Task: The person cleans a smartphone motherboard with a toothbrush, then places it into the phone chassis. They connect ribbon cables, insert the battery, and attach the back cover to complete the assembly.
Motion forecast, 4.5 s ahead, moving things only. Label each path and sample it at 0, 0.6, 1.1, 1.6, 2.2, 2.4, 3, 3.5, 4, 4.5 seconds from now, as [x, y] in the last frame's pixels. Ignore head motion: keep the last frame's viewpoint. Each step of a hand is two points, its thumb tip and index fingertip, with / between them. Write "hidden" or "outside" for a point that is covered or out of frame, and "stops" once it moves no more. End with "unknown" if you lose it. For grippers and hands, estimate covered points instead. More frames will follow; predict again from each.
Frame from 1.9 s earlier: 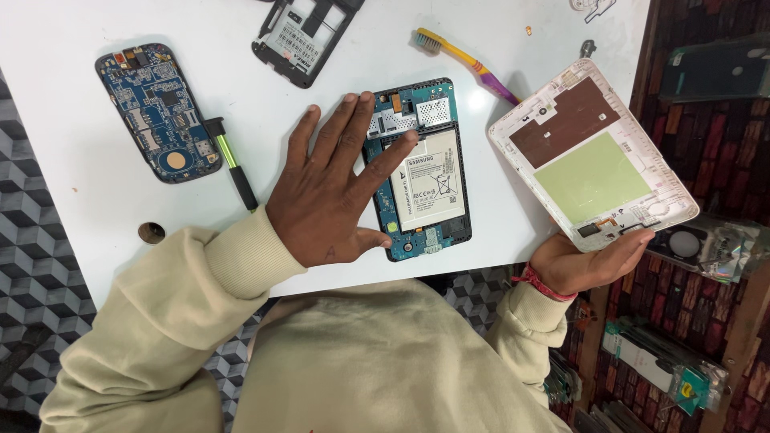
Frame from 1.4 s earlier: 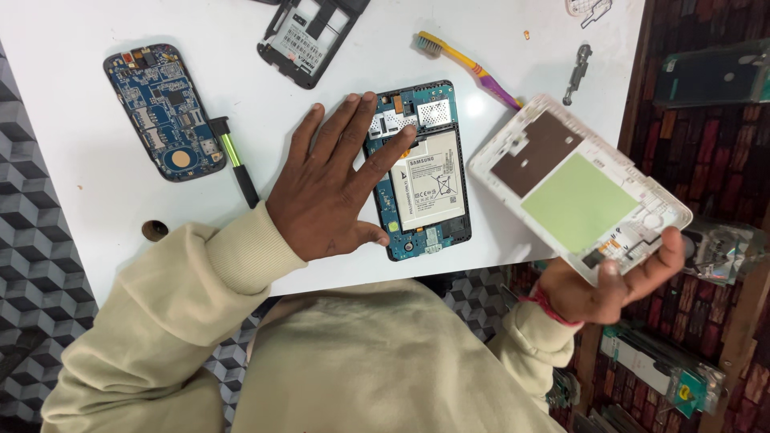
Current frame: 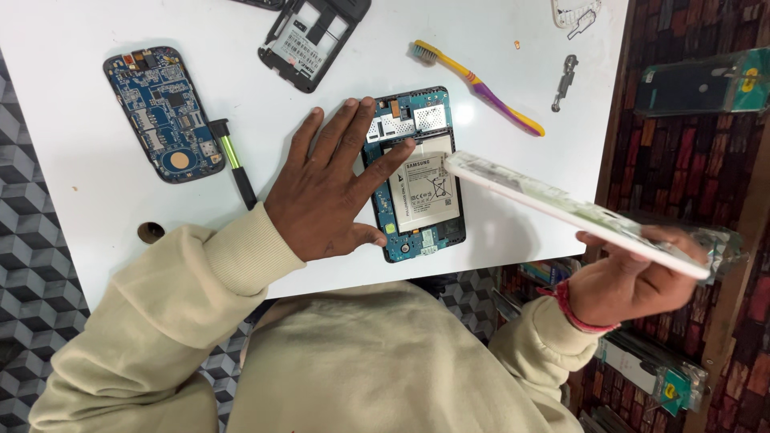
white Samsung tablet back cover: [577, 214] [562, 132] [475, 159] [454, 161] [441, 168] [440, 169] [446, 169] [434, 171] [435, 170] [430, 163]
left hand: [393, 248]/[410, 143] [389, 234]/[396, 125] [386, 221]/[381, 109] [385, 221]/[371, 96] [383, 213]/[363, 89] [384, 212]/[363, 89] [381, 173]/[368, 88] [371, 172]/[379, 100] [378, 193]/[378, 103] [376, 182]/[388, 121]
right hand: [645, 244]/[634, 231] [609, 234]/[569, 234] [524, 245]/[494, 251] [502, 243]/[475, 241] [473, 255]/[453, 260] [470, 256]/[452, 266] [476, 255]/[454, 258] [478, 248]/[459, 261] [483, 246]/[455, 243] [467, 257]/[438, 250]

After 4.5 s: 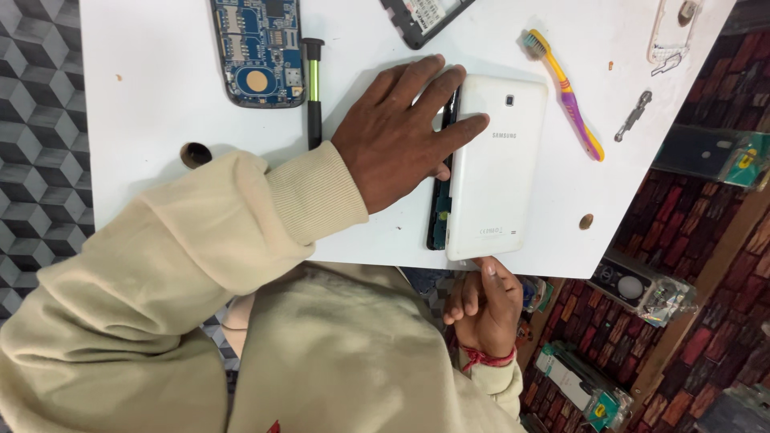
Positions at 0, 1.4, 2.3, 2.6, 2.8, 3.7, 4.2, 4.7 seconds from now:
white Samsung tablet back cover: [494, 167] [483, 179] [478, 177] [472, 179] [476, 177] [476, 174] [519, 169] [508, 166]
tablet body with battery and cracked screen: [442, 186] [442, 186] [442, 186] hidden hidden hidden [516, 168] [506, 165]
left hand: [440, 170]/[482, 113] [427, 126]/[480, 77] [432, 120]/[456, 92] [447, 128]/[449, 97] [470, 121]/[465, 87] [510, 101]/[474, 73] [547, 126]/[552, 87] [512, 83]/[526, 45]
right hand: [493, 266]/[465, 253] [424, 252]/[517, 217] [416, 259]/[470, 217] [430, 253]/[463, 220] [431, 248]/[462, 219] [424, 258]/[463, 217] [468, 230]/[551, 190] [538, 196]/[527, 160]

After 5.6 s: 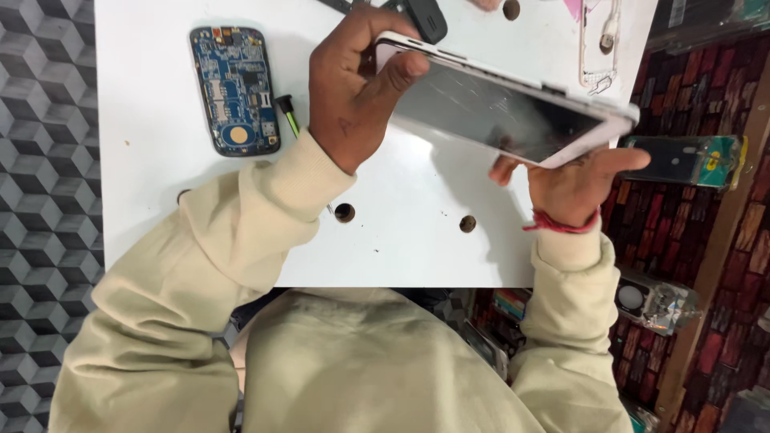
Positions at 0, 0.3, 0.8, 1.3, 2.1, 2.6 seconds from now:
white Samsung tablet back cover: [511, 82] [476, 37] [463, 76] [476, 97] [472, 80] hidden
tablet body with battery and cracked screen: [503, 106] [468, 91] [456, 113] [473, 104] [465, 100] [449, 79]
left hand: [425, 68]/[413, 49] [401, 41]/[389, 40] [407, 71]/[397, 52] [420, 94]/[414, 74] [417, 89]/[413, 59] [374, 24]/[373, 14]
right hand: [648, 154]/[540, 95] [572, 74]/[536, 76] [569, 95]/[543, 93] [543, 124]/[547, 97] [541, 105]/[528, 85] [524, 117]/[564, 64]

